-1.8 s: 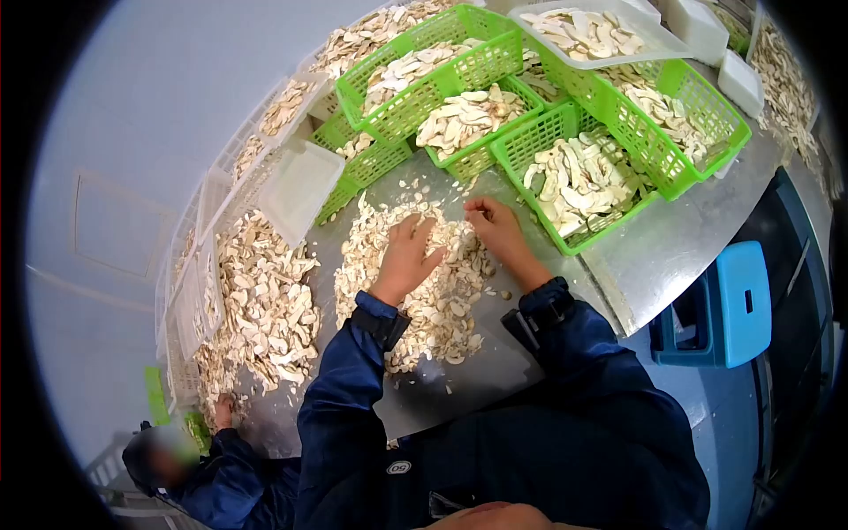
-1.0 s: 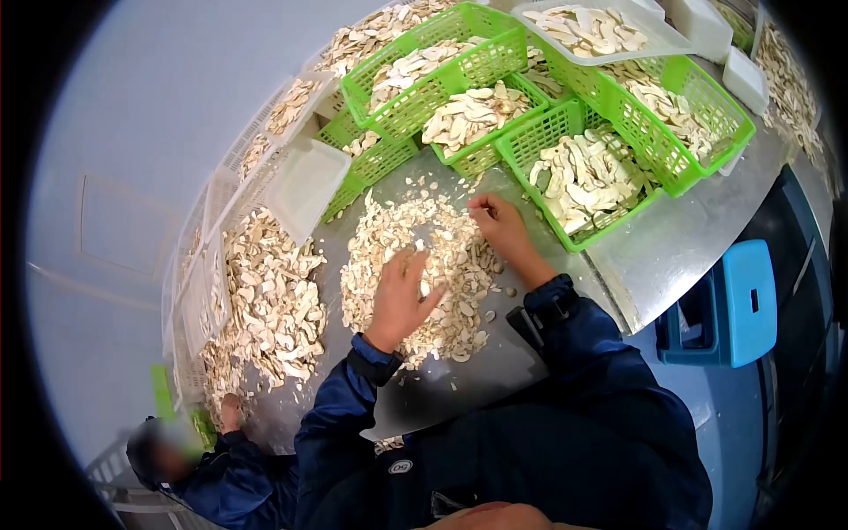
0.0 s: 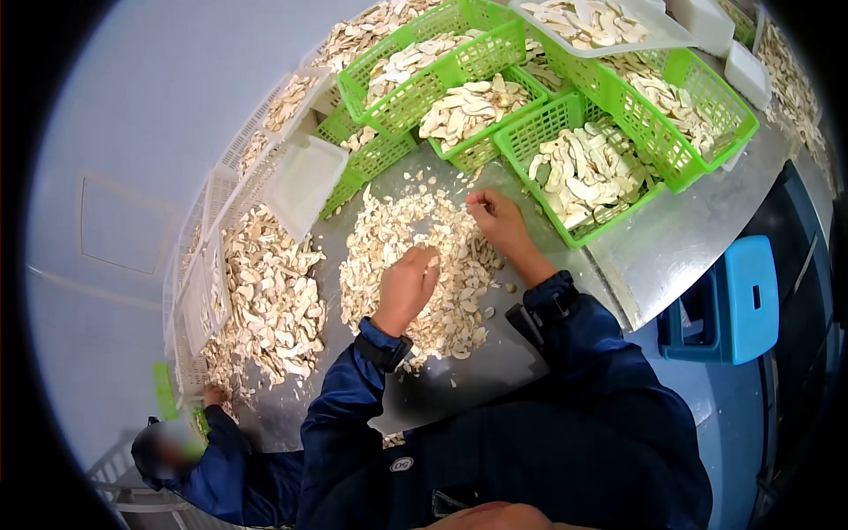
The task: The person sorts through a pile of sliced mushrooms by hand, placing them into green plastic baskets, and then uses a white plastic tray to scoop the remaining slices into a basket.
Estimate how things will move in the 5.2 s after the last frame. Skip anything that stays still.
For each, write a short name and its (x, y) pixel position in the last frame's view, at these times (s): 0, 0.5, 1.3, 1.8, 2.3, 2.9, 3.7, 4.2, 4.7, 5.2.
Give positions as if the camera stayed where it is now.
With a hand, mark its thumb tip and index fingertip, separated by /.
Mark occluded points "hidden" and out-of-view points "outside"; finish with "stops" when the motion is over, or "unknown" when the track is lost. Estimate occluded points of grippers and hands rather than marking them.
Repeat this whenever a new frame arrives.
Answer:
handful of mushroom slices: (429, 261) (411, 272) (420, 265) (418, 258) (434, 245) (421, 256) (415, 267) (386, 299) (386, 301) hidden
left hand: (434, 267)/(436, 253) (412, 255)/(417, 252) (412, 251)/(419, 244) (420, 259)/(422, 245) (441, 250)/(435, 232) (430, 256)/(426, 252) (420, 263)/(425, 256) (379, 289)/(384, 282) (386, 306)/(386, 287) (419, 303)/(416, 289)

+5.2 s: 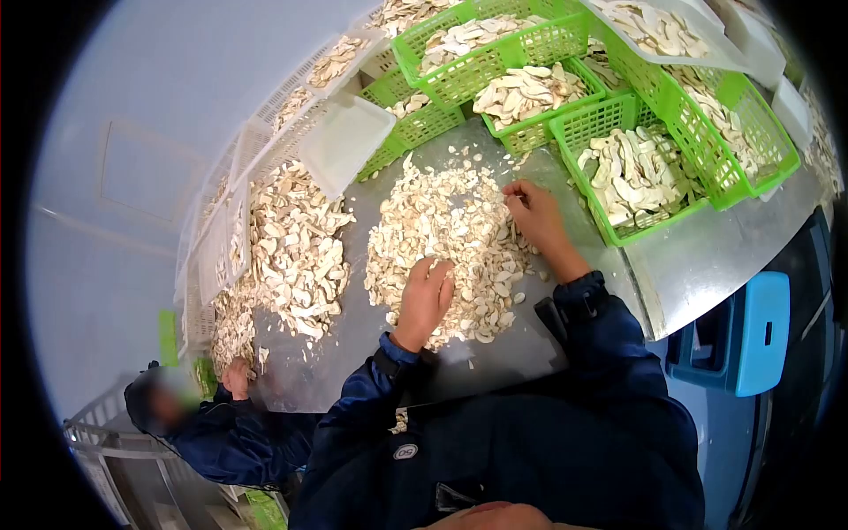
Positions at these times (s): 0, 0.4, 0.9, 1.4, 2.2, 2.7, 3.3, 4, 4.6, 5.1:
left hand: (450, 279)/(449, 264) (423, 230)/(411, 215) (428, 230)/(426, 217) (443, 221)/(442, 208) (447, 211)/(448, 209) (446, 198)/(446, 200) (455, 207)/(452, 206) (467, 218)/(465, 200) (468, 213)/(458, 215) (456, 219)/(454, 217)
right hand: (509, 198)/(507, 192) (509, 199)/(507, 194) (509, 199)/(506, 194) (506, 199)/(504, 195) (504, 203)/(502, 198) (505, 204)/(501, 197) (504, 205)/(500, 199) (502, 210)/(500, 204) stops

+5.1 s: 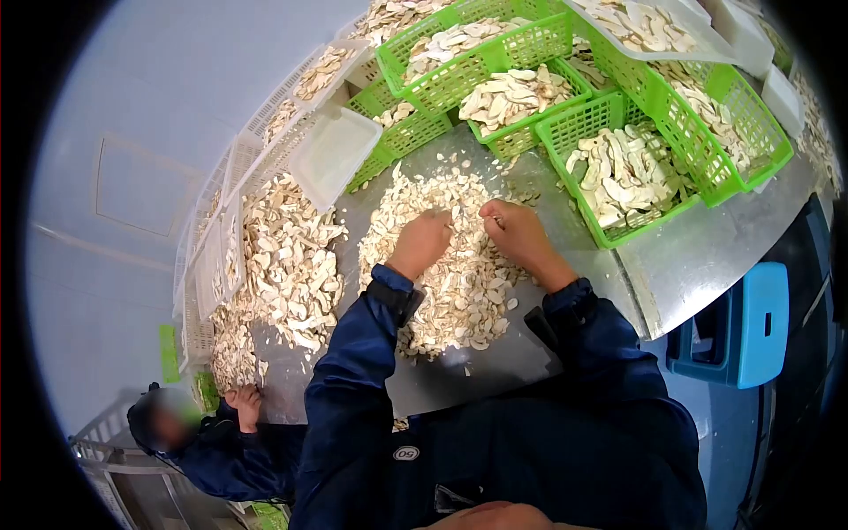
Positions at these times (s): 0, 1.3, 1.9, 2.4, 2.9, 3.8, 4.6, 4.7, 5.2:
left hand: (446, 228)/(444, 225) (421, 246)/(429, 235) (412, 248)/(404, 234) (414, 237)/(405, 226) (424, 230)/(421, 220) (425, 242)/(420, 233) (428, 238)/(420, 240) stops

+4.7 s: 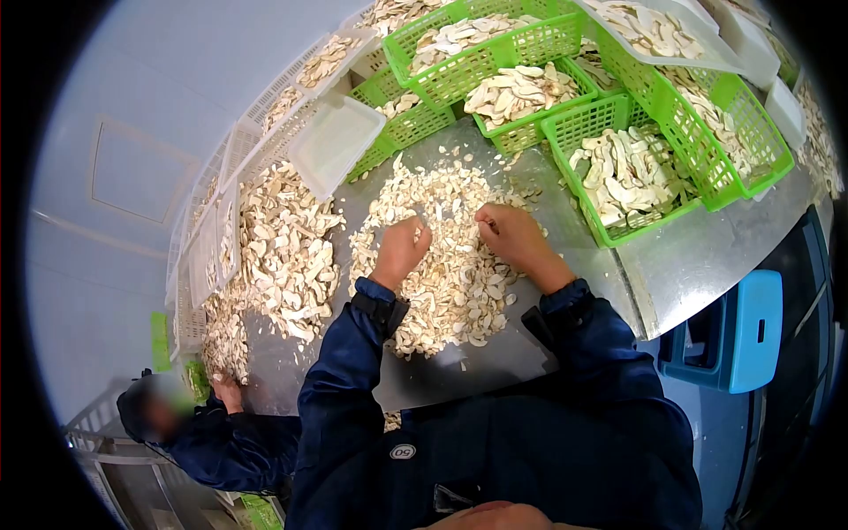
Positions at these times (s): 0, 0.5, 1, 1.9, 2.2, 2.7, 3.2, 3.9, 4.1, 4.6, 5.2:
handful of mushroom slices: (417, 233) (421, 235) (421, 236) (425, 235) (426, 234) (425, 235) (421, 235) (405, 226) (397, 232) hidden hidden
left hand: (428, 231)/(419, 233) (428, 234)/(422, 233) (439, 235)/(424, 235) (441, 233)/(425, 237) (441, 232)/(426, 235) (440, 232)/(427, 235) (435, 232)/(423, 237) (414, 231)/(412, 215) (399, 239)/(394, 221) (337, 272)/(339, 270) (351, 280)/(347, 271)
right hand: (482, 224)/(483, 223) (481, 226)/(483, 225) (480, 227)/(483, 228) (480, 229)/(481, 228) (480, 229)/(482, 228) (479, 229)/(482, 228) (480, 228)/(481, 226) (477, 230)/(477, 223) (477, 230)/(477, 223) (452, 214)/(451, 214) (369, 211)/(364, 210)

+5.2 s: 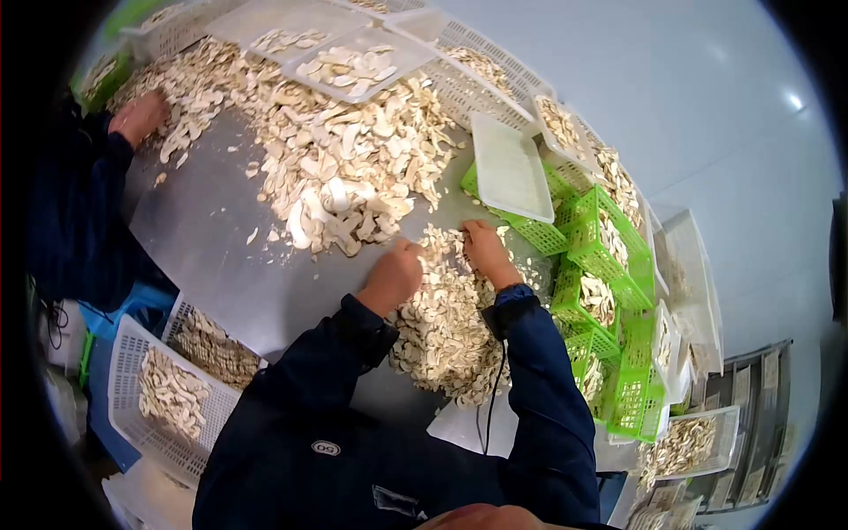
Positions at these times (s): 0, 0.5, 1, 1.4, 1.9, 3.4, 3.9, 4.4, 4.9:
left hand: (420, 266)/(422, 255) (407, 234)/(406, 230) (403, 231)/(402, 227) (405, 232)/(403, 227) (412, 279)/(414, 273) (416, 243)/(418, 237) (418, 247)/(417, 238) (420, 254)/(418, 247) (420, 254)/(418, 247)
right hand: (468, 235)/(464, 228) (473, 263)/(471, 252) (463, 271)/(455, 264) (440, 242)/(437, 229) (457, 269)/(453, 264) (447, 319)/(443, 317) (496, 255)/(497, 248) (495, 263)/(503, 253) (500, 234)/(507, 224)

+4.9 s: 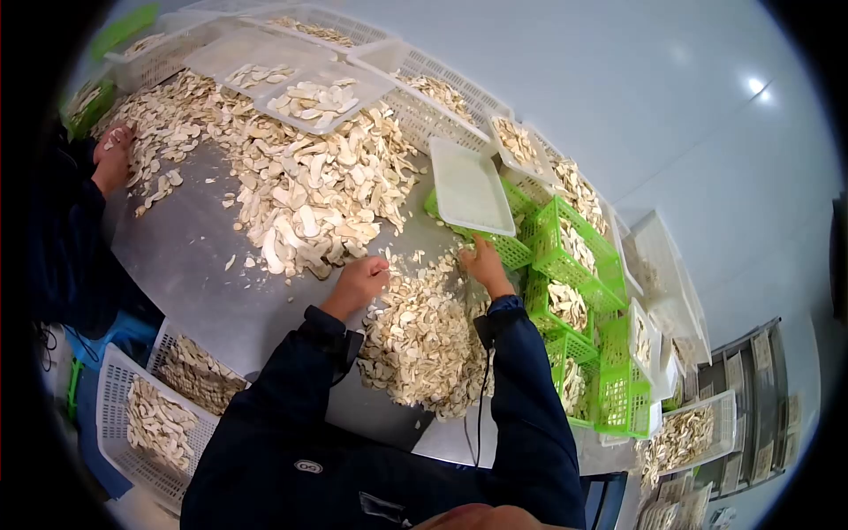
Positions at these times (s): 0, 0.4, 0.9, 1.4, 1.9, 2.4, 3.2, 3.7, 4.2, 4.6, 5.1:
right hand: (464, 251)/(471, 241) (447, 284)/(452, 282) (439, 297)/(441, 293) (461, 267)/(461, 261) (404, 302)/(407, 288) (413, 308)/(413, 302) (410, 318)/(409, 313) (400, 326)/(395, 310) (431, 315)/(429, 307) (435, 322)/(437, 310) (414, 353)/(411, 336)

